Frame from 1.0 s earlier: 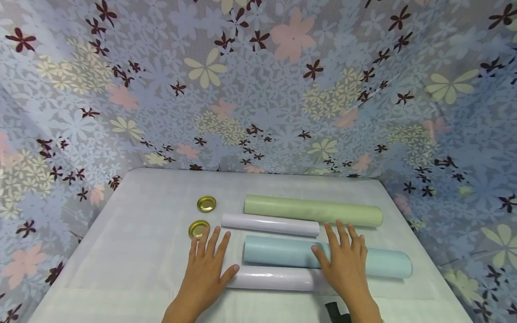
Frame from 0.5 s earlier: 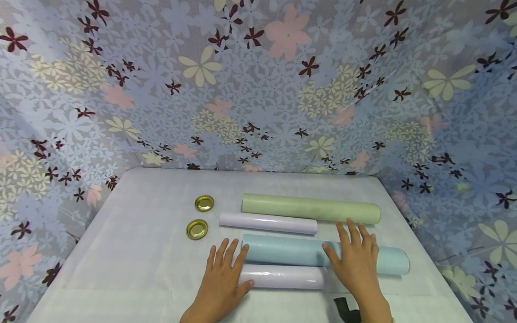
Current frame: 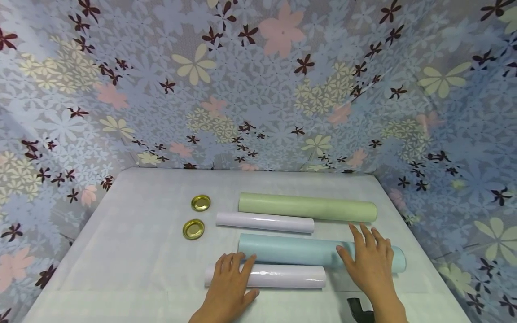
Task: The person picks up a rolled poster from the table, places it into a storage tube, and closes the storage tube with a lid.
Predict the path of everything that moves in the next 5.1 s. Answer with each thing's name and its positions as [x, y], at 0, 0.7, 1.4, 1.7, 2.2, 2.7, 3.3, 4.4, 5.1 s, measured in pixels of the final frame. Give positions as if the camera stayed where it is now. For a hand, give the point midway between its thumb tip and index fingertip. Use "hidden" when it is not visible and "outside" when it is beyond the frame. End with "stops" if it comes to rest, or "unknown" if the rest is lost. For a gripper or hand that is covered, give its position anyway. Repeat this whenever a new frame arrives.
left hand: [263, 271] [260, 275] [257, 278] [256, 280] stops
right hand: [349, 235] [347, 248] [334, 252] stops

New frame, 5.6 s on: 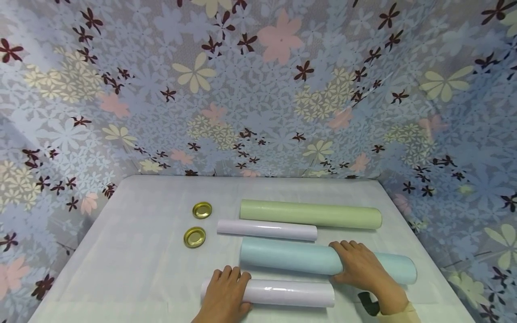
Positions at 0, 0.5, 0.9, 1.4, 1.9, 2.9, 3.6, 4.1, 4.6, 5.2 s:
rolled white poster: [267, 293] [263, 288] [258, 284] [254, 281] [247, 277] [231, 268] [221, 264] [212, 264] [207, 264] [198, 263]
light blue storage tube: [328, 260] [330, 257] [330, 255] [333, 251] [335, 248] [338, 245] [340, 242] [343, 242] [345, 242] [347, 241]
left hand: [256, 290] [250, 286] [246, 282] [241, 278] [236, 274] [220, 265] [211, 260] [204, 260] [199, 261] [190, 261]
right hand: [336, 261] [339, 257] [339, 255] [341, 251] [342, 248] [345, 245] [346, 242] [349, 242] stops

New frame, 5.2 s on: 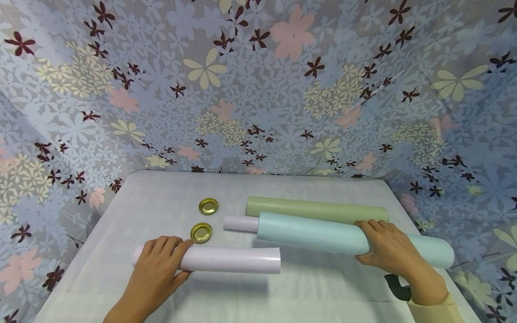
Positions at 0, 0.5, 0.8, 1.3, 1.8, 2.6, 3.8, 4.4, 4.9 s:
rolled white poster: [207, 258] [198, 257] [194, 255] [191, 252] [187, 251] [182, 247] [182, 241] stops
left hand: [199, 256] [191, 255] [188, 254] [185, 251] [180, 250] [176, 246] [177, 241] stops
right hand: [361, 240] [362, 239] [364, 239] [366, 239] [368, 241] [369, 242] stops

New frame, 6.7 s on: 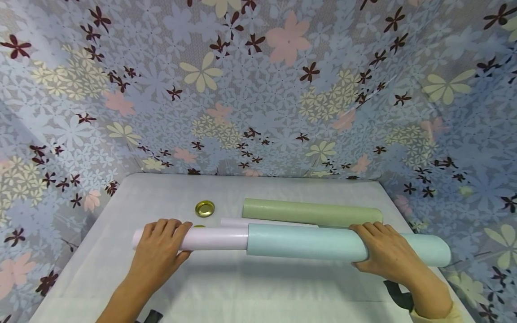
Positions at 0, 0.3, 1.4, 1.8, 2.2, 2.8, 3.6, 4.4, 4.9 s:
rolled white poster: [206, 239] [210, 238] [226, 237] [231, 237] [234, 237] [230, 237] stops
light blue storage tube: [349, 245] [347, 245] [341, 244] [339, 244] [337, 243] stops
left hand: [199, 238] [202, 236] [216, 234] [221, 235] [224, 235] [230, 236] [235, 237] stops
right hand: [356, 246] [354, 245] [349, 244] [347, 243] [345, 243] stops

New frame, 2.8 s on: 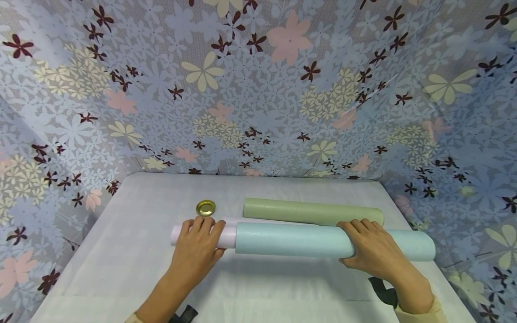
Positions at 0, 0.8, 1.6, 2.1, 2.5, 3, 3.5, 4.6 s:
left hand: [231, 235] [236, 236] [237, 238] [234, 238] [224, 240] [207, 237] [197, 237] [194, 236]

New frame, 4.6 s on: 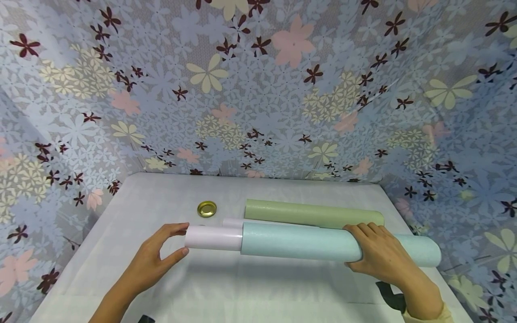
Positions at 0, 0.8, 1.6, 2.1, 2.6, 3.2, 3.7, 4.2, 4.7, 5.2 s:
left hand: [197, 236] [198, 234] [205, 234] [212, 234] [222, 235] [233, 237] [241, 238] [245, 240] stops

